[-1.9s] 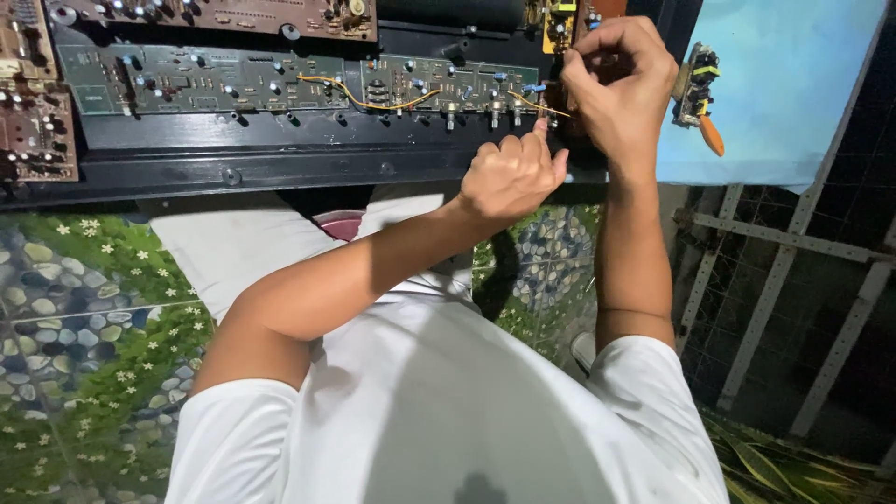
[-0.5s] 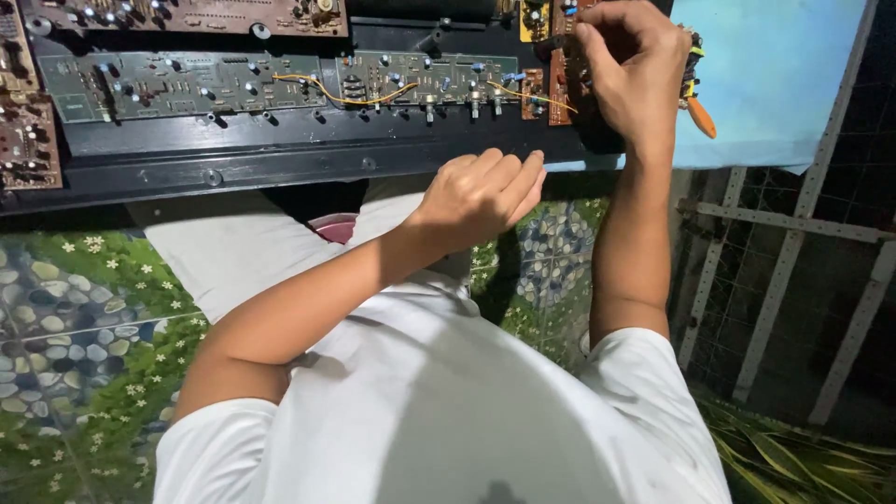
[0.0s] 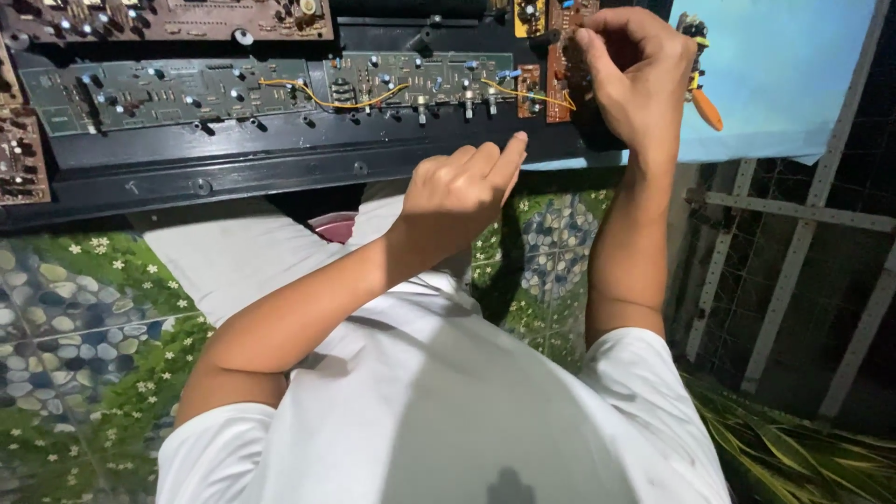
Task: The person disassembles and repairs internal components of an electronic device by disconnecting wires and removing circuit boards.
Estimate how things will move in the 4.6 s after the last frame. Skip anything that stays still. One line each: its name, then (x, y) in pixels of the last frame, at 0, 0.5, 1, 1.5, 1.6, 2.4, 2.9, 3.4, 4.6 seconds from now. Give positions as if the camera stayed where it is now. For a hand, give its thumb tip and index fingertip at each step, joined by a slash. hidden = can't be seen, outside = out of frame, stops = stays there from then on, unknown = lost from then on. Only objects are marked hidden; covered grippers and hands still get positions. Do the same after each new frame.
small brown circuit board: (529, 92) (529, 92) (531, 80) (538, 65) (535, 56) (547, 74) (547, 66) stops
left hand: (511, 149)/(508, 128) (534, 145)/(507, 108) (539, 142)/(508, 95) (526, 99)/(513, 109) (540, 86)/(522, 98) (513, 58)/(501, 66) (508, 59)/(498, 56) (505, 58)/(498, 46) (547, 68)/(534, 47)
right hand: (584, 28)/(592, 18) (568, 29)/(573, 21) (557, 30)/(552, 14) (558, 32)/(553, 12) (560, 30)/(554, 7) (551, 26)/(550, 12) (550, 30)/(551, 12) (549, 24)/(550, 8) (567, 33)/outside

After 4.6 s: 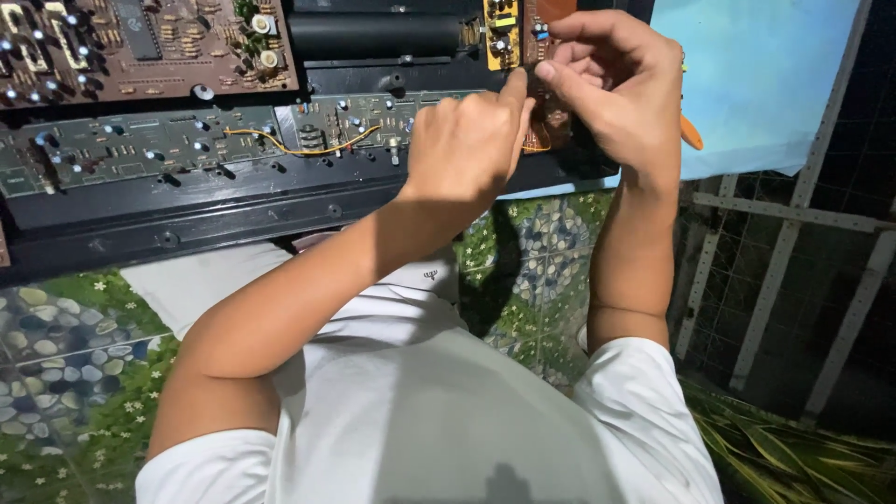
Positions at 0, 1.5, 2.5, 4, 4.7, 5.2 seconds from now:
thin orange wire: (532, 148) (532, 148) (482, 130) (530, 145) stops
left hand: (528, 104)/(514, 82) (499, 106)/(514, 86) (505, 151)/(511, 132) (485, 83)/(494, 32) (484, 94)/(479, 52) (479, 90)/(484, 51)
right hand: (547, 67)/(557, 29) (515, 103)/(517, 85) (527, 139)/(529, 128) (539, 0)/outside stops

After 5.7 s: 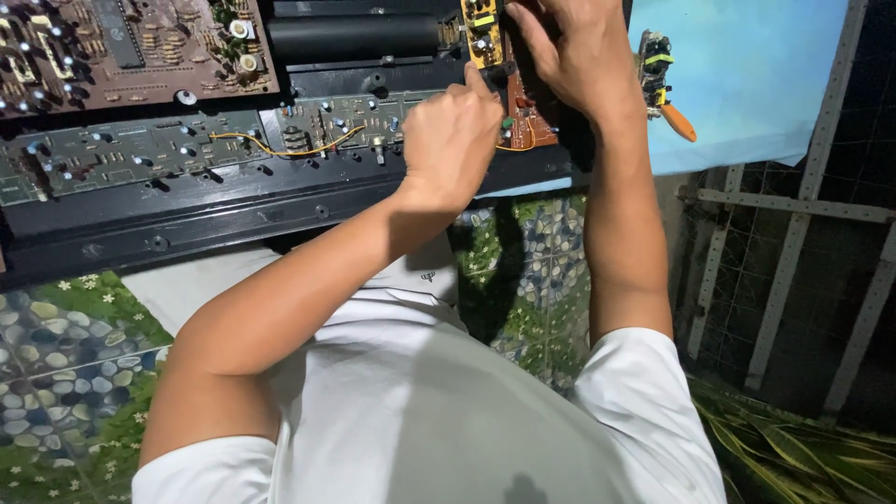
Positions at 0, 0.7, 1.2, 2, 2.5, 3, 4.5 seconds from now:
left hand: (466, 98)/(464, 59) (466, 96)/(464, 59) (477, 91)/(482, 37) (470, 92)/(477, 34) (471, 90)/(478, 35) (471, 92)/(475, 34) (473, 95)/(476, 42)
right hand: (519, 8)/outside (519, 6)/outside (515, 14)/outside (512, 17)/outside (508, 14)/outside (507, 18)/outside (508, 29)/(500, 3)

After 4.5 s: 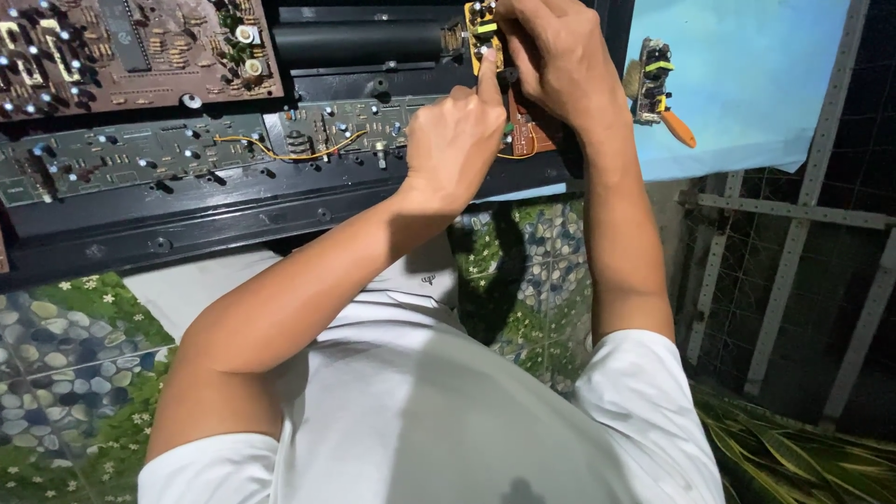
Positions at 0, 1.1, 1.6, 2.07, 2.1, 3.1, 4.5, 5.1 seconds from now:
left hand: (473, 99)/(477, 46) (472, 98)/(475, 42) (472, 98)/(476, 44) (473, 98)/(476, 42) (473, 99)/(475, 42) (473, 97)/(475, 42) (471, 101)/(472, 46) (481, 122)/(490, 61)
right hand: (508, 34)/(500, 9) (544, 16)/outside (530, 29)/(523, 11) (527, 23)/(517, 7) (526, 23)/(516, 7) (528, 13)/(531, 5) (541, 35)/(537, 17) (536, 44)/(533, 17)

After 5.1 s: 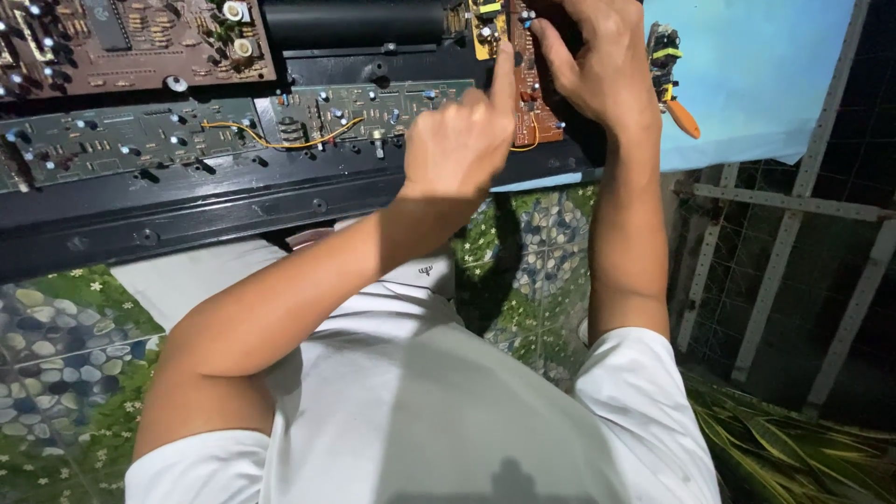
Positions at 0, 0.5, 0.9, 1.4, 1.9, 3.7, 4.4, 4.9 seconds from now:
left hand: (484, 107)/(495, 43) (448, 234)/(448, 193) (348, 255)/(336, 233) (258, 263)/(235, 255) (237, 259)/(233, 254) (215, 212)/(208, 238) (200, 209)/(193, 211) (187, 199)/(180, 202)
right hand: (543, 25)/outside (538, 35)/(527, 3) (539, 28)/outside (538, 25)/outside (538, 16)/outside outside outside unknown

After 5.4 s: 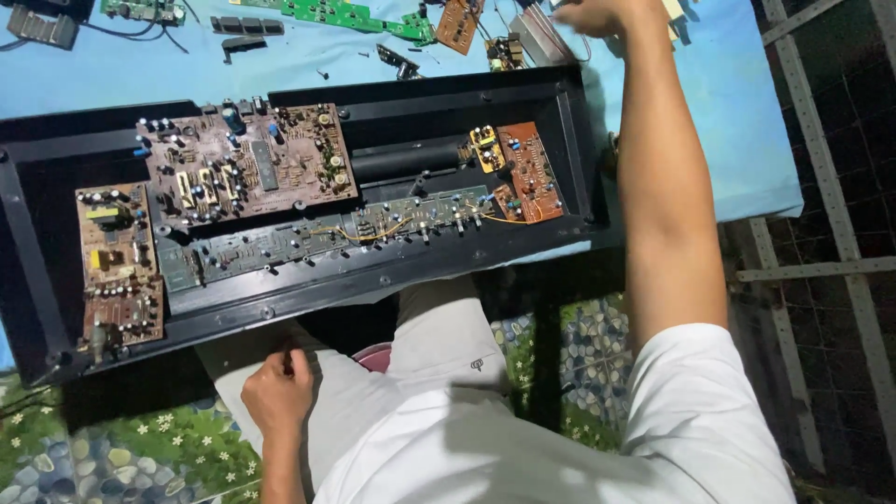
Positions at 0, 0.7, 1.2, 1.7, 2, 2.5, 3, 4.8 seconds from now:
gray ribbon cable with small dark board: (403, 66) (403, 66) (403, 66) (428, 48) (433, 41) (423, 53) (422, 67) (416, 51)
left hand: (290, 356)/(288, 369) (301, 358)/(299, 380) (311, 363)/(304, 371) (309, 363)/(305, 381) (307, 363)/(303, 383) (304, 355)/(301, 377) (300, 354)/(298, 373) (286, 349)/(282, 363)
right hand: (526, 34)/(534, 16) (458, 101)/(476, 101) (480, 120)/(474, 116) (477, 57)/(479, 47) (482, 46)/(483, 34) (445, 77)/(445, 68) (439, 76)/(443, 77) unknown

